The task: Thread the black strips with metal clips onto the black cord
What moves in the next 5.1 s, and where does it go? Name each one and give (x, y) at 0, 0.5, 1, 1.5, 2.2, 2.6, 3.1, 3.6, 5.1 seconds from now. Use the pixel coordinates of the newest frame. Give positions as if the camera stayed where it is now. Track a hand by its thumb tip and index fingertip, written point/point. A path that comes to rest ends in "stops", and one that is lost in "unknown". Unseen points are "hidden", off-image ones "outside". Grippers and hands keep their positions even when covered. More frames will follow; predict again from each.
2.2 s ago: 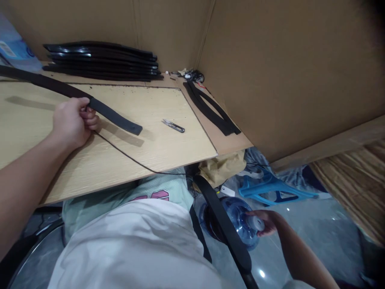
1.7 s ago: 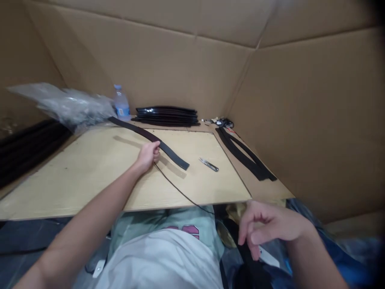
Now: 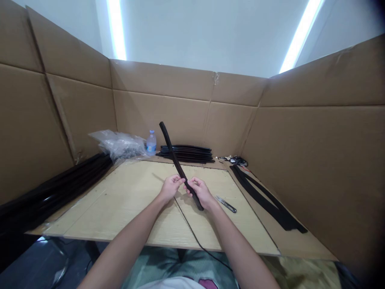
right hand: (188, 181)/(190, 184) (185, 189)/(191, 186) (190, 179)/(189, 187) (191, 178)/(190, 185) (185, 189)/(187, 187) (190, 178)/(189, 184) (191, 178)/(188, 185) (191, 178)/(189, 185) (188, 184)/(193, 185)

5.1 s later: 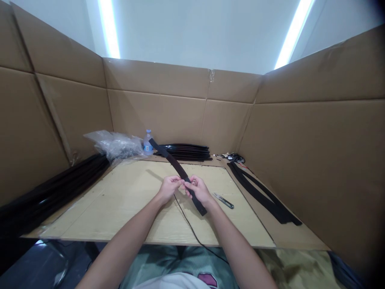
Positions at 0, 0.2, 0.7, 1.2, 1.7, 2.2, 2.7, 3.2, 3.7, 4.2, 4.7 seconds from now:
right hand: (185, 182)/(190, 183) (189, 176)/(188, 182) (189, 179)/(191, 185) (184, 182)/(187, 177) (182, 186)/(184, 182) (188, 179)/(190, 183) (188, 179)/(189, 183) (183, 184)/(183, 181) (183, 185)/(189, 184) (188, 177)/(190, 184) (189, 178)/(192, 184)

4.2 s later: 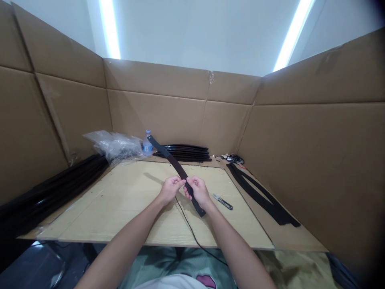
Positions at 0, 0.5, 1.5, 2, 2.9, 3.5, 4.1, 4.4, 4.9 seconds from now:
right hand: (188, 178)/(189, 185) (188, 179)/(191, 185) (183, 185)/(185, 179) (183, 191)/(188, 186) (186, 185)/(188, 181) (182, 190)/(186, 185) (184, 184)/(186, 181) (182, 191)/(184, 186) (184, 184)/(186, 177)

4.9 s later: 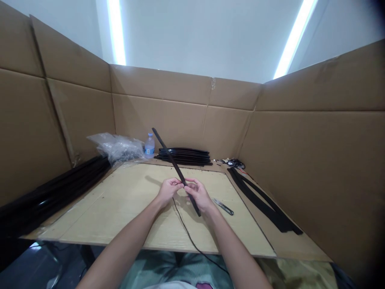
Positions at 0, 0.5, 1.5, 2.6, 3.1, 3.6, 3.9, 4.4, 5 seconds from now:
black strip wrapped with cord: (178, 171) (178, 173) (175, 169) (179, 172) (178, 172) (180, 172) (183, 174) (183, 175) (185, 178)
left hand: (185, 185)/(181, 186) (183, 182)/(178, 187) (185, 187)/(185, 185) (186, 185)/(182, 189) (187, 187)/(182, 191) (189, 191)/(187, 191) (190, 188)/(189, 192) (193, 192)/(188, 194) (193, 193)/(189, 196)
right hand: (185, 188)/(186, 181) (187, 184)/(187, 187) (182, 192)/(183, 188) (190, 181)/(189, 188) (191, 182)/(189, 188) (190, 183)/(187, 190) (192, 179)/(186, 189) (187, 180)/(187, 185) (187, 182)/(186, 182)

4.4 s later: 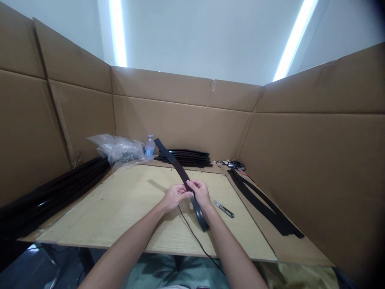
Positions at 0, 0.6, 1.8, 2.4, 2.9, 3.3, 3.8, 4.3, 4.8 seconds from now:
black strip wrapped with cord: (183, 177) (185, 179) (194, 180) (193, 180) (191, 179) (189, 180) (188, 178) (184, 177) (177, 173)
left hand: (193, 193)/(189, 196) (194, 195)/(190, 198) (198, 196)/(197, 199) (199, 199)/(199, 200) (197, 197)/(193, 200) (196, 195)/(192, 198) (195, 193)/(189, 196) (193, 192)/(189, 197) (184, 183)/(179, 189)
right hand: (188, 182)/(187, 187) (187, 184)/(186, 184) (196, 173)/(192, 175) (192, 171)/(188, 178) (193, 175)/(186, 177) (193, 178)/(187, 174) (192, 177)/(187, 176) (190, 180)/(185, 182) (187, 188)/(190, 190)

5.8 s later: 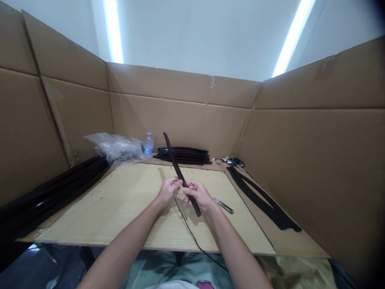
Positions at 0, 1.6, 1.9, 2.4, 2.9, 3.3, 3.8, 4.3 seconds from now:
black strip wrapped with cord: (179, 173) (176, 171) (175, 174) (175, 177) (173, 178) (174, 176) (173, 176) (181, 181)
black cord: (192, 234) (205, 239) (204, 242) (202, 229) (203, 230) (202, 231) (189, 204) (198, 201)
plain black strip: (254, 198) (254, 198) (254, 198) (254, 198) (252, 198) (251, 198) (193, 211) (204, 209)
left hand: (183, 181)/(180, 185) (185, 181)/(184, 177) (182, 182)/(181, 180) (178, 181)/(178, 178) (177, 181)/(177, 178) (178, 180)/(177, 178) (176, 179)/(176, 176) (184, 189)/(183, 185)
right hand: (184, 190)/(185, 186) (188, 194)/(181, 182) (182, 196)/(178, 182) (214, 186)/(215, 181) unknown

